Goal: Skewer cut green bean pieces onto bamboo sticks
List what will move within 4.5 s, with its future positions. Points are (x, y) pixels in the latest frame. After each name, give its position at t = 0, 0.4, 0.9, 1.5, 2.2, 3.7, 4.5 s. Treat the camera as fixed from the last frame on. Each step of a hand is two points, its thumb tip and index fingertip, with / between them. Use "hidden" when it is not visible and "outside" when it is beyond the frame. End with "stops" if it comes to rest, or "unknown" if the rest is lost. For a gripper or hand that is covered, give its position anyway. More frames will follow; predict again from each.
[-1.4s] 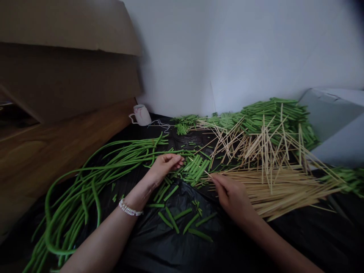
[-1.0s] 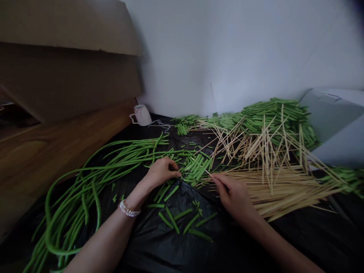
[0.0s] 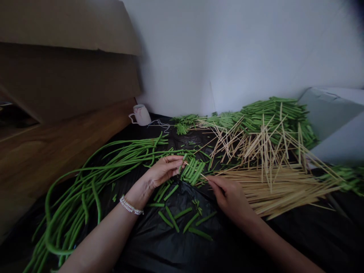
bamboo skewer with a row of green beans: (198, 173) (198, 173) (198, 172) (199, 172) (198, 174) (206, 163) (199, 172)
left hand: (183, 162)/(184, 159) (184, 164)/(184, 160) (188, 164)/(187, 161) (187, 165)/(185, 164) (188, 168)/(187, 167) (172, 166)/(170, 165) (183, 161)/(185, 156)
right hand: (212, 183)/(203, 180) (211, 183)/(203, 181) (212, 183)/(202, 181) (217, 185)/(205, 179) (212, 185)/(202, 184) (214, 174)/(209, 174) (210, 181)/(203, 182)

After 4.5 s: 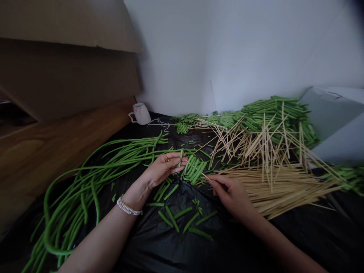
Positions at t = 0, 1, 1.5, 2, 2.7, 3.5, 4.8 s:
bamboo skewer with a row of green beans: (199, 171) (199, 172) (198, 173) (198, 172) (200, 171) (189, 155) hidden
cut green bean piece: (181, 157) (185, 161) (185, 161) (186, 162) (188, 161) (171, 147) hidden
left hand: (183, 160)/(185, 155) (185, 162)/(186, 158) (186, 165)/(186, 160) (186, 163)/(186, 160) (188, 164)/(188, 164) (175, 154)/(175, 153) (172, 155)/(178, 152)
right hand: (210, 181)/(203, 181) (210, 181)/(203, 182) (210, 182)/(202, 183) (210, 182)/(202, 182) (211, 181)/(204, 180) (230, 174)/(218, 166) (262, 151)/(264, 143)

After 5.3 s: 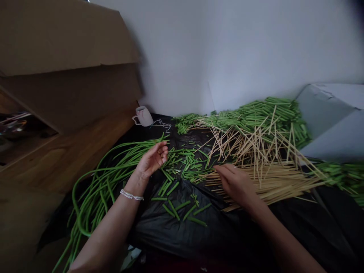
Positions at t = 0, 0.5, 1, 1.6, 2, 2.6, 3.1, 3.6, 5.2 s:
left hand: (160, 145)/(165, 143) (165, 174)/(169, 173) (167, 173)/(167, 173) (185, 171)/(186, 170) stops
right hand: (222, 173)/(213, 168) (224, 173)/(217, 170) (244, 158)/(240, 156) (263, 175)/(253, 174) (261, 199)/(250, 196) (255, 183)/(247, 182) (282, 176)/(268, 172) (282, 172)/(277, 174) (292, 175)/(286, 176)

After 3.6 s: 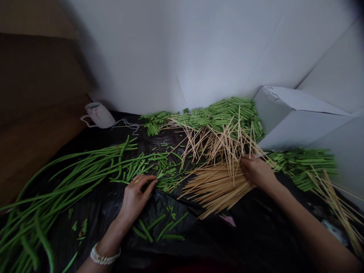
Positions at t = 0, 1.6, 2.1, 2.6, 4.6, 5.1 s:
bamboo skewer: hidden hidden hidden hidden (212, 187) (172, 169)
bunch of green bean skewers: hidden (264, 158) (274, 163) hidden hidden hidden
right hand: (247, 167)/(243, 169) (254, 168)/(250, 170) (287, 176)/(273, 169) unknown

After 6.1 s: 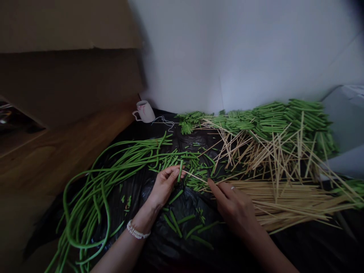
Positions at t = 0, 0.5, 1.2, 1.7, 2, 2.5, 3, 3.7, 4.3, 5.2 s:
cut green bean piece: (180, 171) (180, 171) (182, 170) (183, 170) (183, 171) (190, 178) (198, 176) (201, 175) (198, 176) (198, 177)
left hand: (181, 171)/(182, 168) (180, 171)/(183, 168) (182, 172)/(184, 169) (182, 174)/(182, 173) (182, 176)/(183, 175) (193, 184)/(192, 183) (175, 175)/(171, 180) (182, 174)/(182, 175) (180, 164)/(180, 161) (182, 169)/(182, 165)
right hand: (222, 192)/(209, 181) (222, 193)/(209, 182) (219, 194)/(208, 184) (218, 197)/(206, 186) (216, 199)/(204, 191) (210, 197)/(200, 190) (215, 192)/(208, 183) (219, 191)/(213, 180) (222, 192)/(210, 181) (221, 192)/(209, 181)

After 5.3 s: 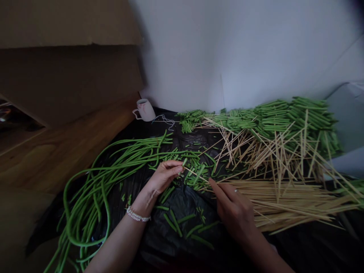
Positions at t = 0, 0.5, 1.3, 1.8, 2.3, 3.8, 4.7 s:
cut green bean piece: (198, 176) (198, 176) (194, 172) (194, 169) (194, 169) (197, 168) (192, 171)
cut green bean piece: (184, 165) (186, 166) (183, 164) (190, 168) (191, 168) (193, 167) (189, 171)
left hand: (183, 169)/(182, 165) (185, 170)/(184, 166) (184, 169)/(182, 168) (195, 181)/(196, 175) (194, 174)/(193, 182) (177, 162)/(176, 162) (178, 165)/(177, 160)

